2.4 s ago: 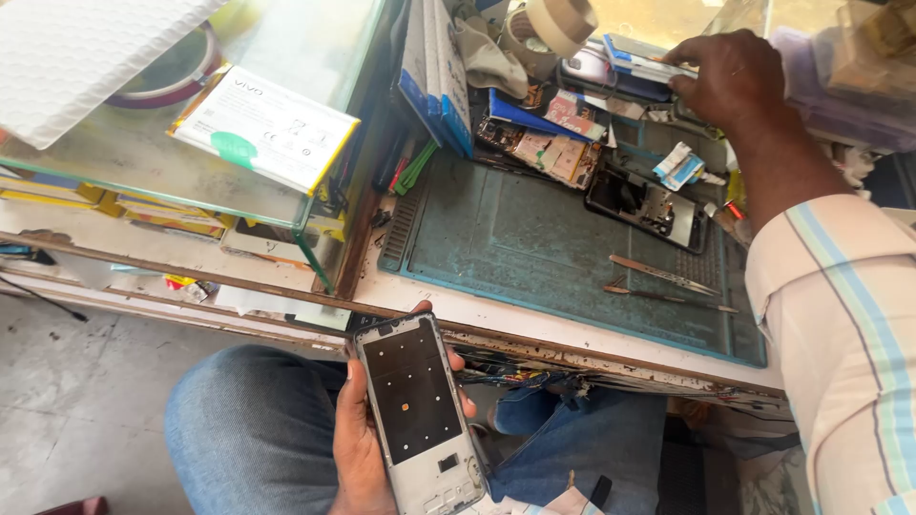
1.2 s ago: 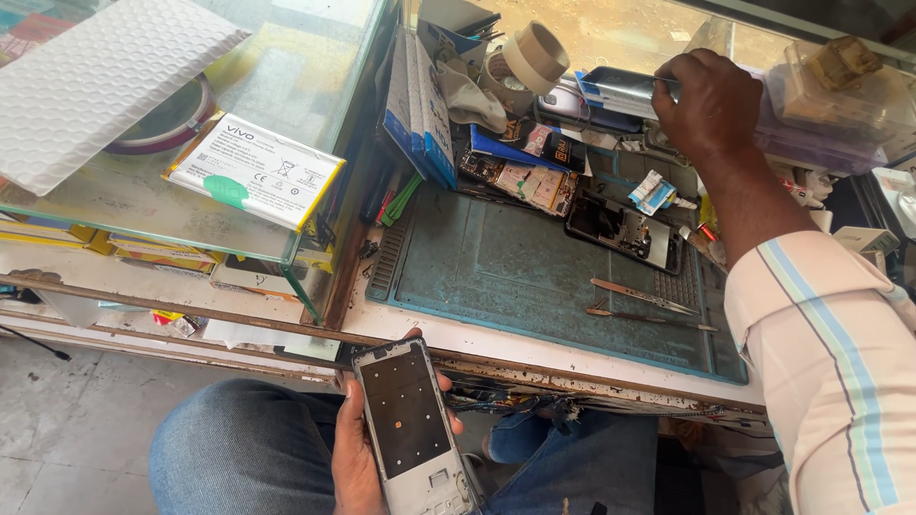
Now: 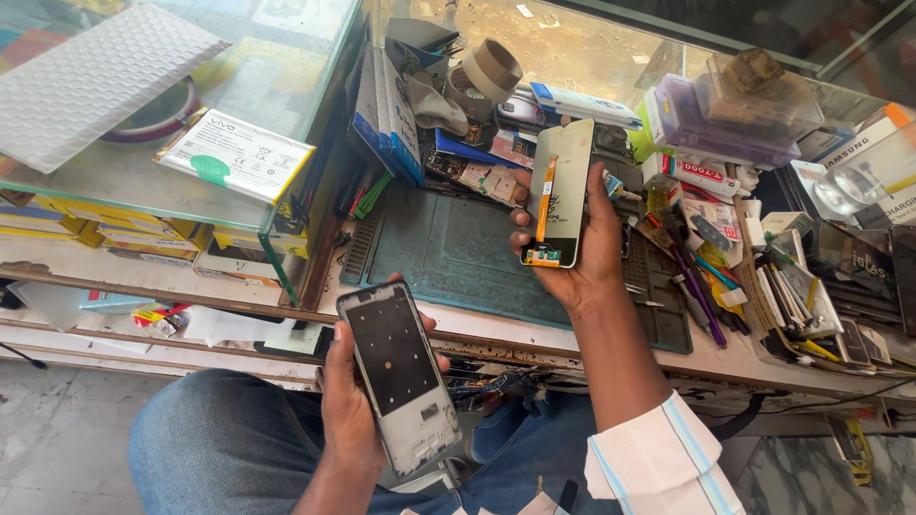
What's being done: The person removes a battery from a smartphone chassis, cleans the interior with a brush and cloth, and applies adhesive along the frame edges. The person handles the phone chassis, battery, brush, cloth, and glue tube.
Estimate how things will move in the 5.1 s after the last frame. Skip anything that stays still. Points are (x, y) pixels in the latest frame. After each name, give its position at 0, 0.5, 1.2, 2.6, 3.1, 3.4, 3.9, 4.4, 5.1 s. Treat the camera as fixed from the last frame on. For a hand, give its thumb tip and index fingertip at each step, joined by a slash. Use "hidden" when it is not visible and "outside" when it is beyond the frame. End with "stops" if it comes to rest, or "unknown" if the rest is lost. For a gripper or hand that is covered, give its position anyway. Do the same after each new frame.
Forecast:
gray phone chassis: (399, 376) (423, 286) (414, 295) (435, 320) (443, 324) (440, 324) (443, 335) (446, 340) (435, 322)
phone display panel with orange flex cable: (560, 193) (557, 204) (510, 300) (458, 309) (451, 307) (449, 307) (452, 316) (452, 319) (441, 305)
left hand: (334, 324)/(391, 280) (377, 263)/(402, 223) (367, 299)/(395, 224) (424, 322)/(423, 248) (434, 323)/(426, 253) (427, 320)/(425, 250) (431, 329)/(428, 251) (437, 332)/(432, 254) (395, 284)/(418, 264)
right hand: (607, 165)/(519, 175) (568, 204)/(536, 174) (511, 348)/(502, 272) (459, 355)/(458, 272) (448, 357)/(449, 267) (446, 354)/(450, 268) (450, 361)/(454, 283) (451, 368)/(452, 290) (521, 352)/(501, 315)

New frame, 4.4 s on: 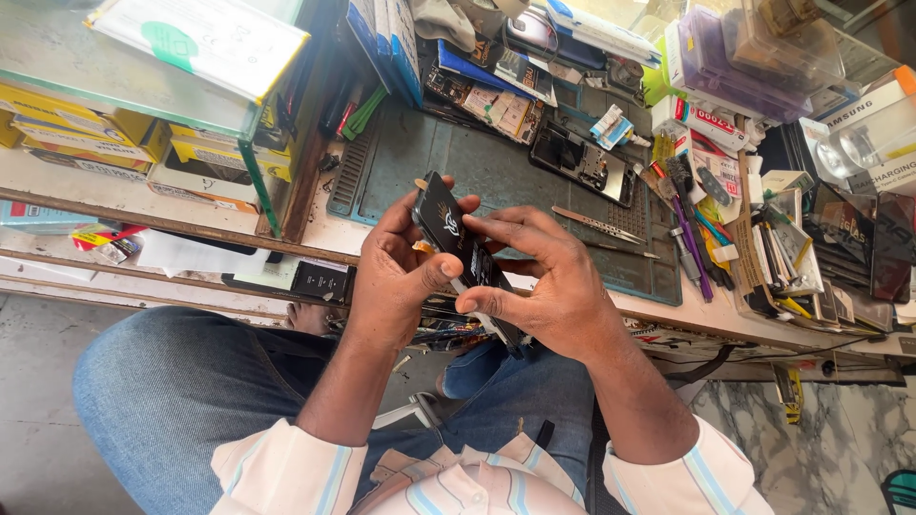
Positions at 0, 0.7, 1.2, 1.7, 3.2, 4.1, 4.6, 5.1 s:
gray phone chassis: (458, 278) (444, 258) (428, 259) (429, 266) (445, 259) (446, 277) (469, 297) (515, 303)
phone display panel with orange flex cable: (467, 255) (453, 239) (451, 241) (453, 247) (481, 243) (472, 255) (479, 276) (521, 303)
left hand: (454, 266)/(445, 182) (404, 210)/(426, 193) (381, 204)/(434, 196) (394, 206)/(432, 188) (388, 202)/(458, 213) (402, 216)/(441, 198) (486, 280)/(447, 192) (548, 367)/(501, 221)
right hand: (464, 307)/(466, 223) (534, 295)/(520, 254) (526, 294)/(528, 259) (518, 302)/(519, 273) (540, 285)/(559, 249) (524, 334)/(547, 290) (510, 383)/(509, 305) (535, 380)/(523, 303)

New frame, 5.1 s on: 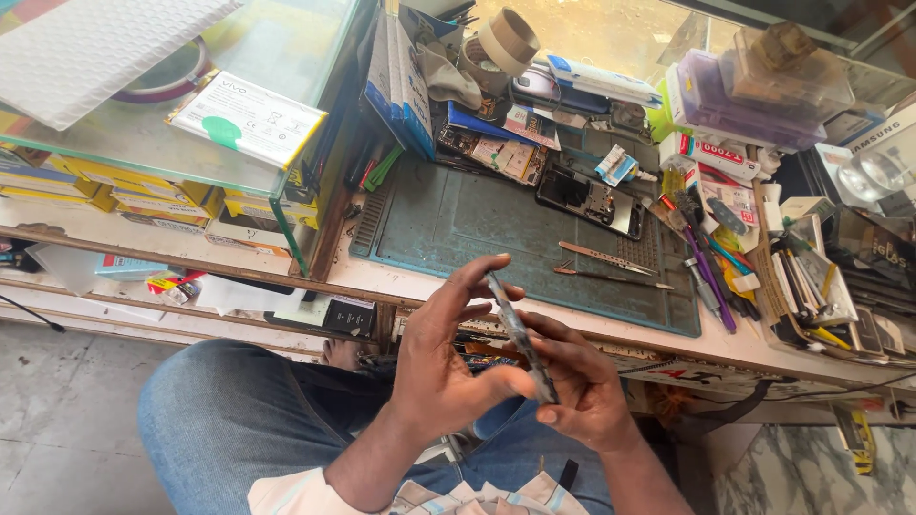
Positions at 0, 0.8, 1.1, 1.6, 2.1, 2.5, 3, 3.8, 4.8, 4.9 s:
gray phone chassis: (521, 338) (540, 340) (548, 321) (537, 312) (538, 314) (538, 308) (503, 312) (531, 314) (456, 287) (455, 289)
phone display panel with orange flex cable: (527, 338) hidden hidden hidden hidden hidden (516, 314) (569, 287) (594, 297) (593, 297)
left hand: (540, 395)/(501, 262) (490, 283)/(495, 291) (507, 302)/(496, 263) (521, 321)/(488, 246) (522, 321)/(485, 244) (521, 327)/(487, 243) (534, 328)/(483, 235) (571, 334)/(501, 230) (499, 320)/(422, 202) (494, 320)/(422, 198)
right hand: (546, 415)/(535, 339) (602, 373)/(527, 346) (609, 355)/(537, 329) (603, 338)/(531, 317) (603, 339)/(532, 319) (603, 336)/(535, 317) (534, 393)/(522, 324) (554, 383)/(535, 326) (616, 351)/(566, 288) (622, 349)/(569, 288)

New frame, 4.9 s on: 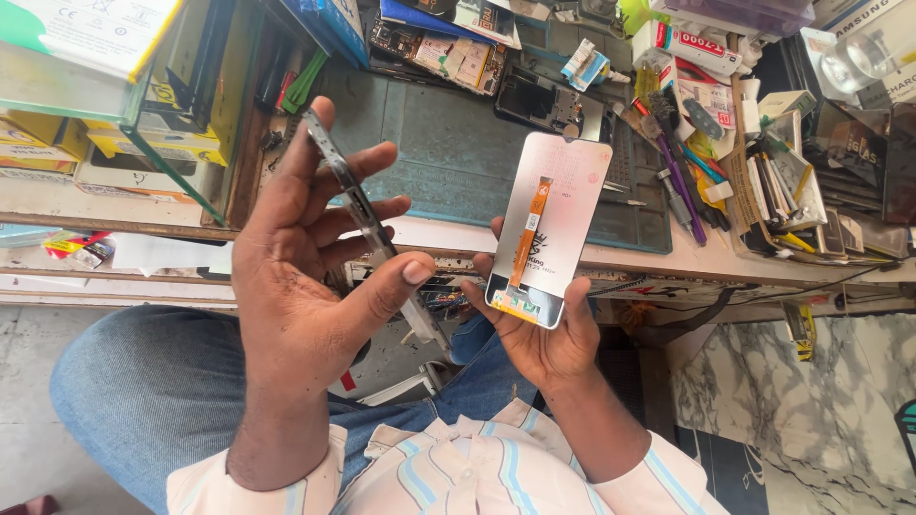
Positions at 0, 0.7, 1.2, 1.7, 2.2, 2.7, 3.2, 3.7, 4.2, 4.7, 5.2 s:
gray phone chassis: (375, 233) (416, 242) (409, 239) (411, 239) (410, 246) (407, 247) (387, 247) (391, 252) (386, 246) (395, 254) (421, 261)
phone display panel with orange flex cable: (548, 229) (560, 228) (617, 119) outside outside outside outside outside hidden hidden hidden
purple toothbrush: (678, 190) (678, 190) (678, 190) (678, 190) (678, 190) (678, 190) (678, 190) (678, 190) (678, 190) (678, 190) (670, 120)
left hand: (427, 268)/(318, 114) (451, 249)/(384, 134) (423, 227)/(397, 140) (419, 224)/(395, 148) (417, 232)/(399, 152) (413, 232)/(396, 154) (345, 239)/(377, 135) (316, 238)/(344, 125) (323, 200)/(372, 138) (327, 196)/(396, 144) (352, 204)/(416, 150)
right hand: (587, 280)/(528, 214) (606, 266)/(528, 216) (647, 150)/(600, 127) outside outside outside (534, 104)/(519, 87) (488, 276)/(459, 263) (617, 207)/(622, 186) (706, 179)/(710, 165) (663, 152)/(678, 145)

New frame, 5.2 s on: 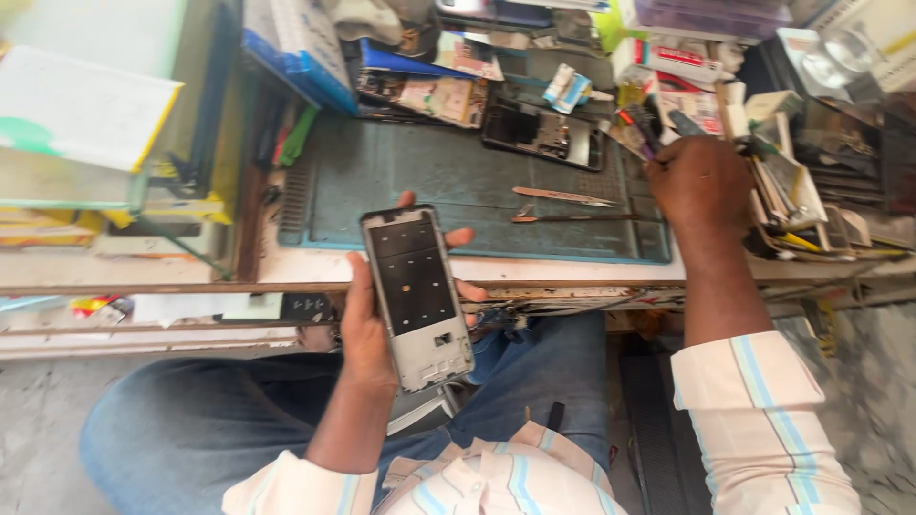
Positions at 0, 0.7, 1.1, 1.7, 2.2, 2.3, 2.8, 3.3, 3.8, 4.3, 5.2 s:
gray phone chassis: (417, 298) (442, 321) (442, 318) (413, 311) (412, 304) (411, 302) (395, 291) (385, 289) (417, 301) (478, 347) (473, 342)
purple toothbrush: (648, 139) (528, 226) (538, 247) (506, 334) (505, 352) (506, 303) (495, 350) (462, 379) (452, 429) (505, 253) (549, 262)
left hand: (347, 250)/(404, 193) (391, 265)/(460, 242) (395, 262)/(451, 223) (360, 259)/(416, 209) (354, 256)/(405, 205) (355, 258)/(401, 207) (336, 258)/(371, 203) (319, 263)/(347, 205) (356, 263)/(391, 212) (432, 278)/(507, 269) (427, 277)/(482, 240)
right hand: (647, 168)/(660, 160) (523, 244)/(524, 233) (532, 258)/(535, 248) (513, 334)/(515, 336) (517, 354)/(514, 348) (513, 321)/(514, 315) (492, 360)/(495, 355) (468, 383)/(475, 377) (471, 433)/(473, 415) (498, 269)/(516, 264) (540, 266)/(550, 253)

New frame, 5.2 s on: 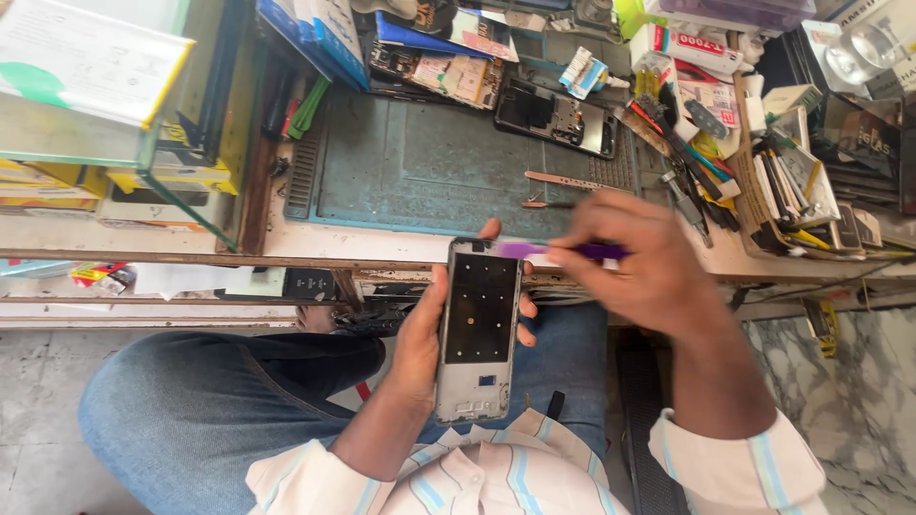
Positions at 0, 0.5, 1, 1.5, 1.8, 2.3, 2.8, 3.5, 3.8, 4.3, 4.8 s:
gray phone chassis: (478, 330) (463, 335) (450, 338) (439, 339) (431, 327) (420, 322) (398, 314) (371, 311) (377, 328) (409, 343) (412, 354)
purple toothbrush: (565, 250) (648, 222) (708, 183) (716, 160) (705, 163) hidden hidden hidden hidden (691, 216) (691, 216)
off-white cleaning cloth: hidden outside outside outside outside outside outside outside (437, 128) (465, 279) (492, 298)
left hand: (433, 262)/(491, 227) (415, 263)/(487, 223) (401, 263)/(502, 269) (388, 267)/(470, 253) (371, 261)/(473, 257) (358, 264)/(449, 247) (335, 264)/(391, 221) (308, 270)/(363, 213) (312, 292)/(378, 227) (359, 308)/(426, 255) (362, 320)/(433, 272)
right hand: (551, 255)/(562, 242) (639, 224)/(649, 214) (705, 185)/(714, 183) (727, 187)/(734, 169) (714, 178)/(727, 164) (606, 100)/(621, 106) outside outside (491, 130)/(491, 119) (494, 243)/(488, 255) (494, 288)/(480, 262)

